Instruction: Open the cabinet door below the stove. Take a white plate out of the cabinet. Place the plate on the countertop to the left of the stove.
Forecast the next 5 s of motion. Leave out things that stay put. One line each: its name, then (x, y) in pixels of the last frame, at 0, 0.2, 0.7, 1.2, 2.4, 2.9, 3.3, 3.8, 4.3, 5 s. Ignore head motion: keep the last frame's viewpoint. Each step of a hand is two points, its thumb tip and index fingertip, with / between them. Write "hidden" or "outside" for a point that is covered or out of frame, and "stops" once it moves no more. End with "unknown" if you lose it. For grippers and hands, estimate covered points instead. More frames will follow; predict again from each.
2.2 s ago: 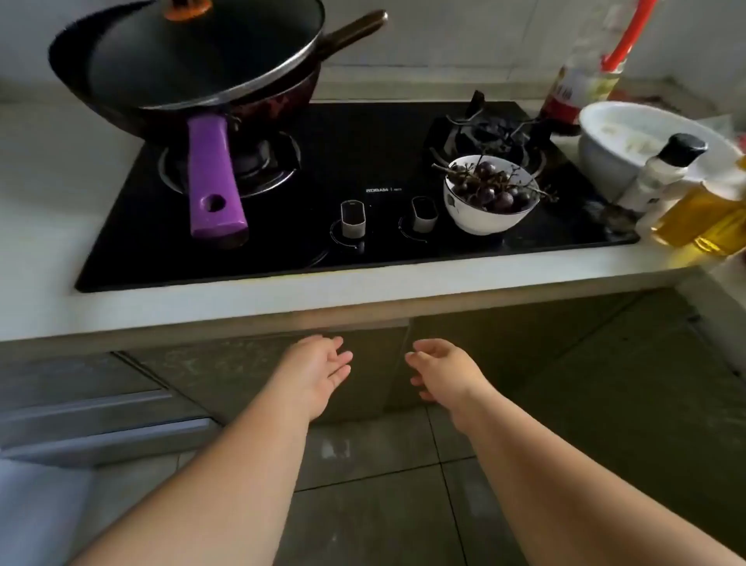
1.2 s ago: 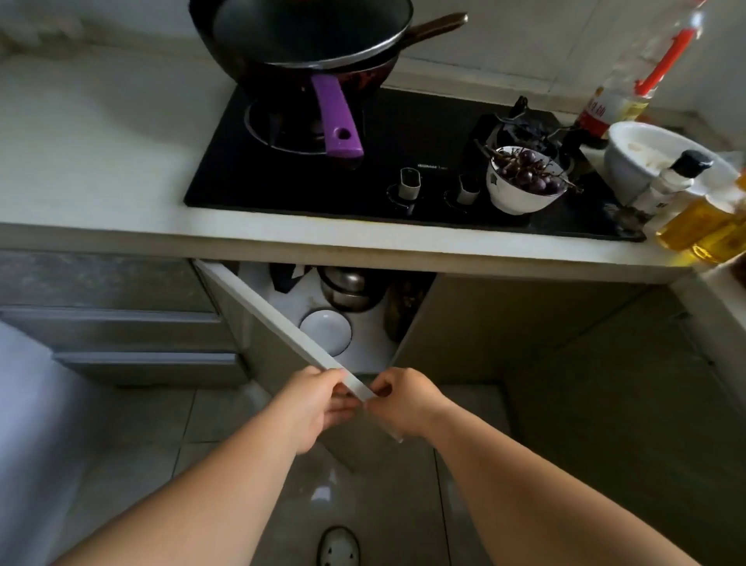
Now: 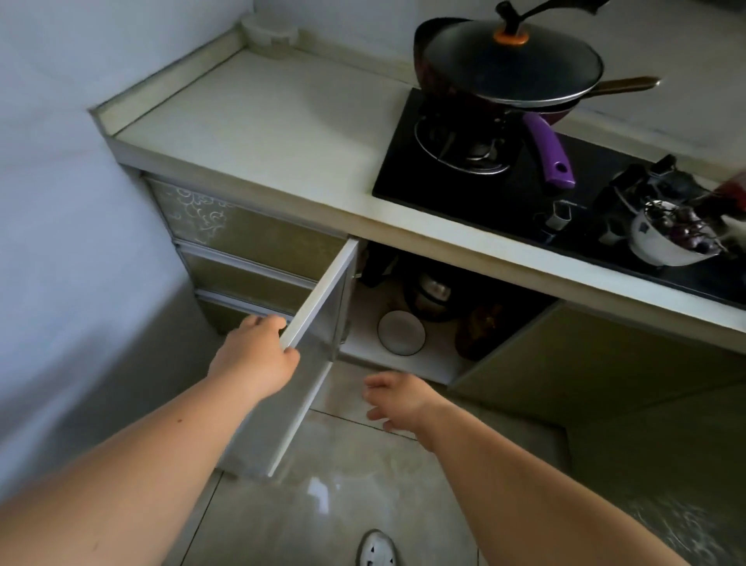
olive cabinet door with silver trim: (291, 373) (305, 362) (263, 327) stops
white plate with dark rim: (401, 333) (401, 333) (401, 333) (401, 333) (399, 336) (410, 344) (424, 329) (396, 267) (351, 167) (315, 114)
left hand: (292, 343)/(282, 318) (355, 318)/(357, 304) (387, 342)/(385, 340) (370, 349)/(374, 351) (369, 341)/(372, 343) (384, 348)/(382, 339) (384, 336)/(378, 324) (349, 281)/(330, 260) (299, 182)/(290, 168) (272, 124)/(285, 111)
right hand: (368, 392)/(361, 381) (421, 367)/(415, 361) (441, 357)/(439, 353) (416, 364)/(418, 360) (414, 353)/(413, 354) (443, 363)/(437, 358) (469, 347)/(466, 343) (459, 292)/(448, 288) (416, 186)/(406, 185) (363, 138)/(355, 145)

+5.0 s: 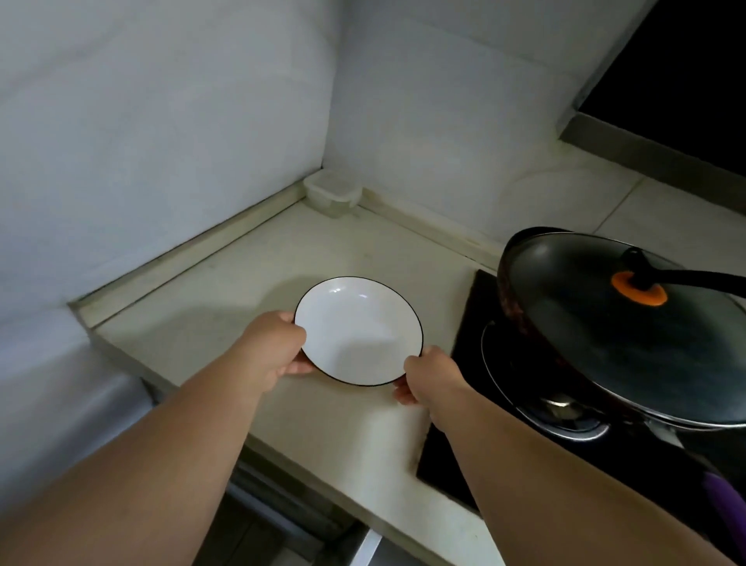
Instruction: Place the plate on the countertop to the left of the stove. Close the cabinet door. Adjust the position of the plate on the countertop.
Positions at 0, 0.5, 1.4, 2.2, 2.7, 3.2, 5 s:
olive cabinet door with silver trim: (382, 553) (382, 553) (382, 553) outside outside outside outside
white plate with dark rim: (358, 330) (354, 303) stops
left hand: (299, 342)/(319, 327) (302, 310)/(316, 289) (242, 550)/(254, 504) outside outside outside (369, 433)/(381, 412)
right hand: (415, 371)/(402, 367) (401, 343)/(390, 337) outside outside outside outside (467, 519)/(448, 482)

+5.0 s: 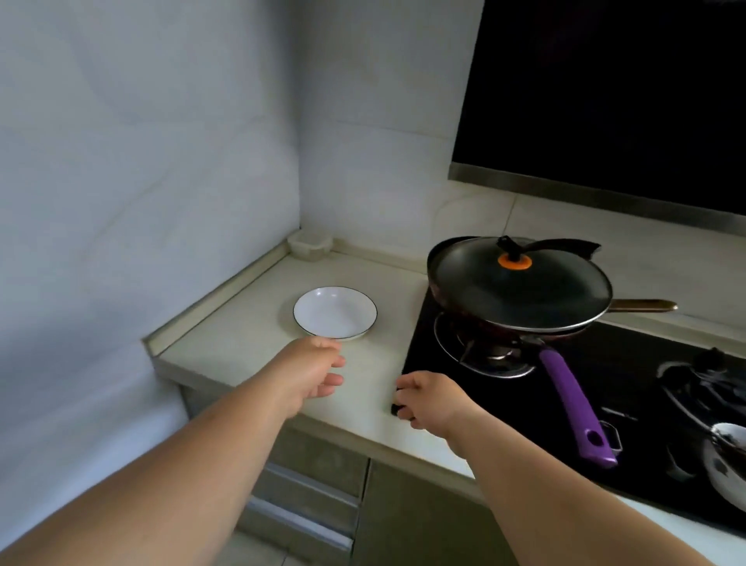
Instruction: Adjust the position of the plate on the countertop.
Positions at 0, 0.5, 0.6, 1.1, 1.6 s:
left hand: (336, 353)/(344, 345) (284, 295)/(287, 290) (289, 297)/(292, 295) (292, 303)/(305, 304) (289, 286)/(303, 287)
right hand: (401, 395)/(394, 386) (366, 322)/(364, 321) (368, 319)/(369, 320) (378, 323)/(368, 322) (368, 311)/(361, 312)

